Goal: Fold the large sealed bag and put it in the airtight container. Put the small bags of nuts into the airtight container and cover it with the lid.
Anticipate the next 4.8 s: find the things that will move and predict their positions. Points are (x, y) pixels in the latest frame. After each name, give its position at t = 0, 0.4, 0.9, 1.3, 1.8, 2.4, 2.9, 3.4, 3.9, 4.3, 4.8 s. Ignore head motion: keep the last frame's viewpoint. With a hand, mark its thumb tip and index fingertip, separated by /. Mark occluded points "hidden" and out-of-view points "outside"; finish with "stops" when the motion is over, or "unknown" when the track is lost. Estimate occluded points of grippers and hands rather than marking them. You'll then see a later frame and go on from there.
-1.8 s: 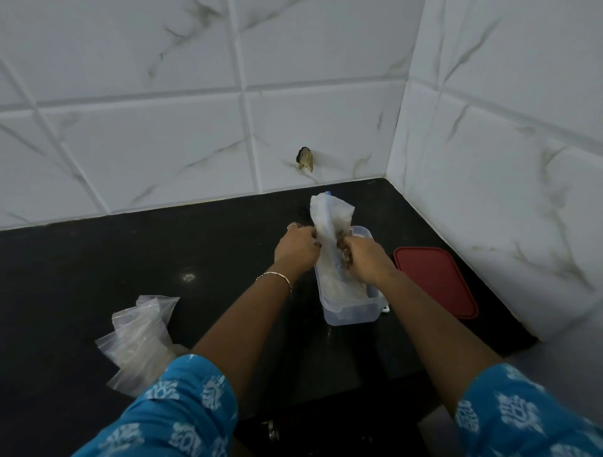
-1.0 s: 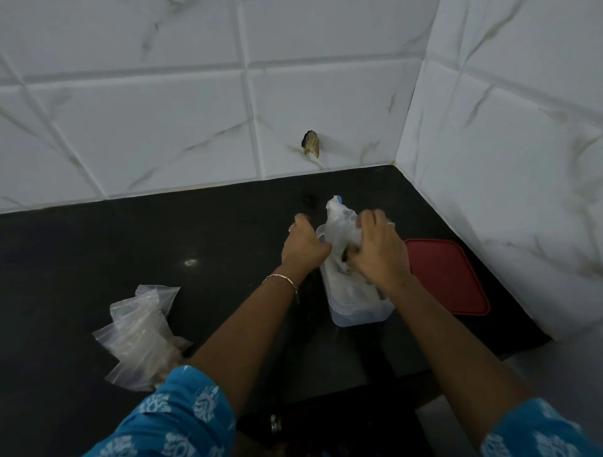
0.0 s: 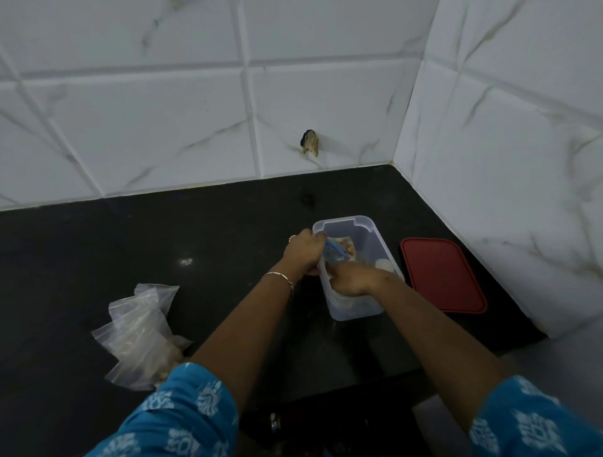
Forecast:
large zip bag with blue seal: (339, 258) (340, 272) (325, 267) (308, 265) (307, 259) (306, 264) (309, 273) stops
clear plastic container: (356, 267) (345, 271) (344, 267) (324, 264) stops
small clear bag of nuts: (143, 365) (143, 365) (143, 365) (143, 365) (143, 365) (143, 365) (146, 367) (148, 370) (162, 347) (216, 290) (328, 221)
small clear bag of nuts: (137, 332) (137, 332) (137, 332) (137, 332) (137, 332) (137, 332) (137, 332) (137, 332) (137, 332) (161, 310) (289, 230)
left hand: (322, 231)/(314, 239) (322, 240)/(307, 238) (320, 243)/(321, 246) (299, 247)/(289, 239) (303, 250)/(307, 251) (296, 250)/(289, 246) (211, 242)/(196, 231) (100, 358)/(103, 356) (137, 350)/(128, 353) (139, 308)/(137, 311) (279, 229)/(271, 215)
right hand: (331, 280)/(325, 277) (349, 240)/(349, 244) (327, 271)/(323, 241) (310, 263)/(303, 234) (298, 266)/(303, 244) (301, 277)/(303, 247) (241, 239)/(239, 224) (144, 354)/(144, 318) (182, 322)/(178, 317) (229, 272)/(226, 264) (337, 212)/(339, 205)

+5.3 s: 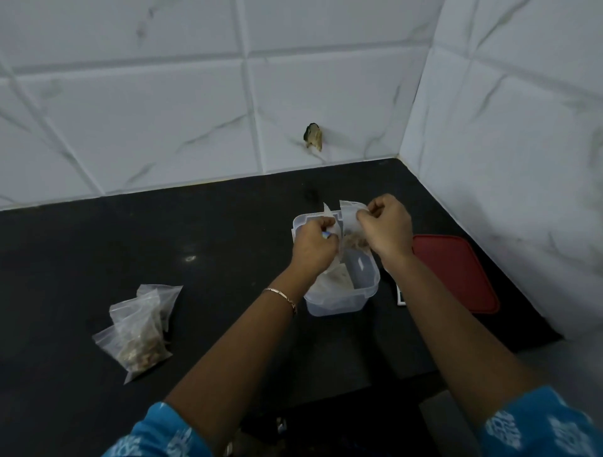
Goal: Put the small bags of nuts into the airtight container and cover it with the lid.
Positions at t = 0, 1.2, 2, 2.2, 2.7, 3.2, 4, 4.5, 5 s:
small clear bag of nuts: (355, 228) hidden (335, 249) (335, 249) (335, 249) (335, 249) hidden hidden hidden
small clear bag of nuts: (332, 231) (311, 253) (310, 251) (310, 251) (310, 251) (310, 251) hidden hidden hidden
small clear bag of nuts: (135, 348) (135, 348) (127, 349) (128, 345) (186, 307) (210, 284) (360, 248) (342, 266) (342, 272)
small clear bag of nuts: (138, 310) (138, 310) (138, 310) (138, 310) (145, 321) (153, 297) (328, 249) (326, 258) (329, 266)
left hand: (332, 236)/(332, 220) (283, 233)/(281, 223) (114, 347)/(121, 351) (118, 343)/(123, 344) (125, 313)/(119, 312) (126, 288)/(123, 295) (312, 251)/(318, 235) (328, 267)/(323, 249) (322, 275)/(327, 267)
right hand: (363, 211)/(367, 210) (310, 252)/(304, 222) (141, 339)/(142, 300) (132, 341)/(137, 317) (193, 293)/(191, 294) (219, 266)/(217, 262) (371, 238)/(369, 252) (332, 264)/(344, 262) (347, 275)/(349, 281)

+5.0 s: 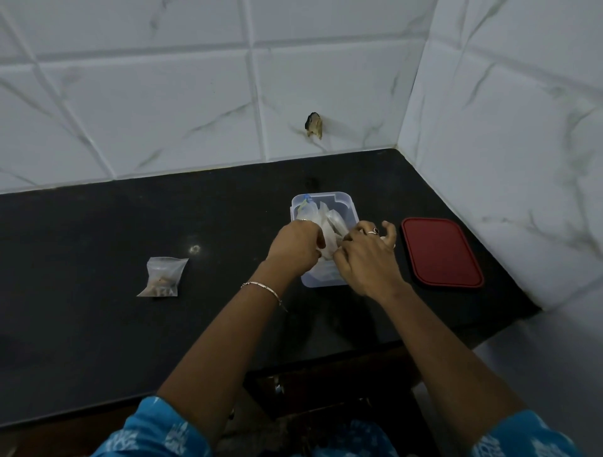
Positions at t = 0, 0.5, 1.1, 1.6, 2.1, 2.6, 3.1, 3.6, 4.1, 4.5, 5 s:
red container lid: (442, 252) (442, 252) (442, 252) (442, 252) (442, 252) (442, 252) (442, 252) (442, 252) (438, 248) (435, 212) (340, 183)
small clear bag of nuts: (163, 278) (163, 278) (176, 277) (195, 258) (295, 201) (327, 224) (338, 242) (342, 248) (343, 247) (337, 246) (337, 246)
left hand: (318, 248)/(323, 241) (226, 235)/(223, 226) (174, 277)/(148, 276) (183, 236)/(185, 242) (284, 184)/(283, 188) (334, 185)/(326, 195) (333, 227)/(326, 209) (329, 231)/(324, 227) (335, 228)/(326, 230) (300, 204)/(297, 200) (308, 186)/(307, 190)
right hand: (341, 245)/(343, 254) (260, 242)/(252, 221) (175, 291)/(192, 260) (205, 244)/(200, 229) (309, 189)/(306, 190) (331, 220)/(326, 217) (354, 237)/(350, 229) (400, 273)/(448, 254) (415, 271)/(435, 246) (452, 244)/(450, 217) (357, 186)/(375, 156)

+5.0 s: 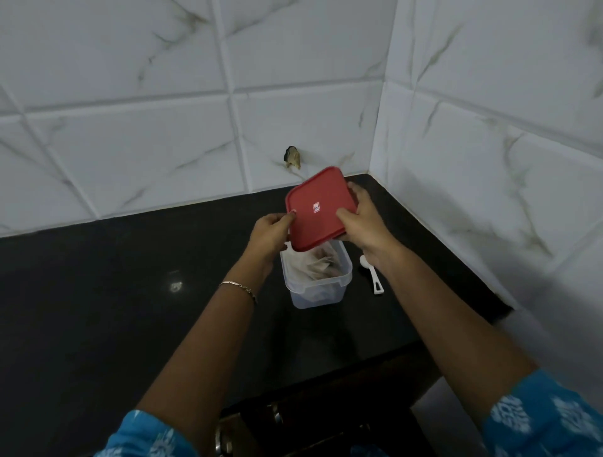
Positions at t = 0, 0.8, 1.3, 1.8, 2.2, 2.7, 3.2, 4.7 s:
clear plastic container: (316, 270) (315, 283) (317, 286) (317, 286) (318, 288) (318, 295) (318, 298) (317, 287)
red container lid: (320, 208) (312, 249) (310, 249) (311, 250) (313, 253) (313, 259) (313, 261) (310, 248)
left hand: (292, 212)/(291, 216) (286, 249)/(283, 246) (283, 247)/(277, 242) (284, 247)/(274, 230) (291, 210)/(286, 209) (297, 215)/(291, 222) (302, 211)/(296, 221) (315, 252)/(289, 231)
right hand: (336, 209)/(350, 182) (340, 244)/(341, 229) (343, 244)/(341, 226) (336, 244)/(339, 239) (313, 207)/(319, 218) (305, 209)/(314, 219) (307, 207)/(310, 225) (317, 245)/(330, 223)

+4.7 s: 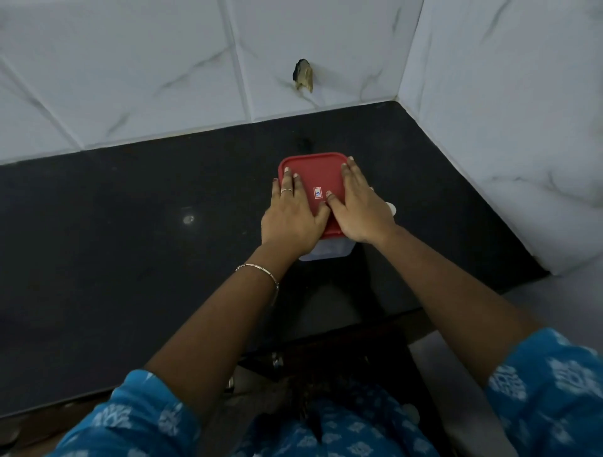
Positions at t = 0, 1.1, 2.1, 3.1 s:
clear plastic container: (323, 240) (276, 202) (260, 173) (259, 174)
red container lid: (318, 194) (266, 168) (253, 146) (256, 148)
white plastic spoon: (391, 209) (391, 209) hidden (368, 201)
left hand: (324, 199)/(294, 172) (234, 196)/(225, 186) (216, 163)/(207, 160) (297, 236)/(289, 216)
right hand: (327, 191)/(345, 163) (303, 173)/(314, 177) (298, 149)/(300, 160) (355, 218)/(362, 208)

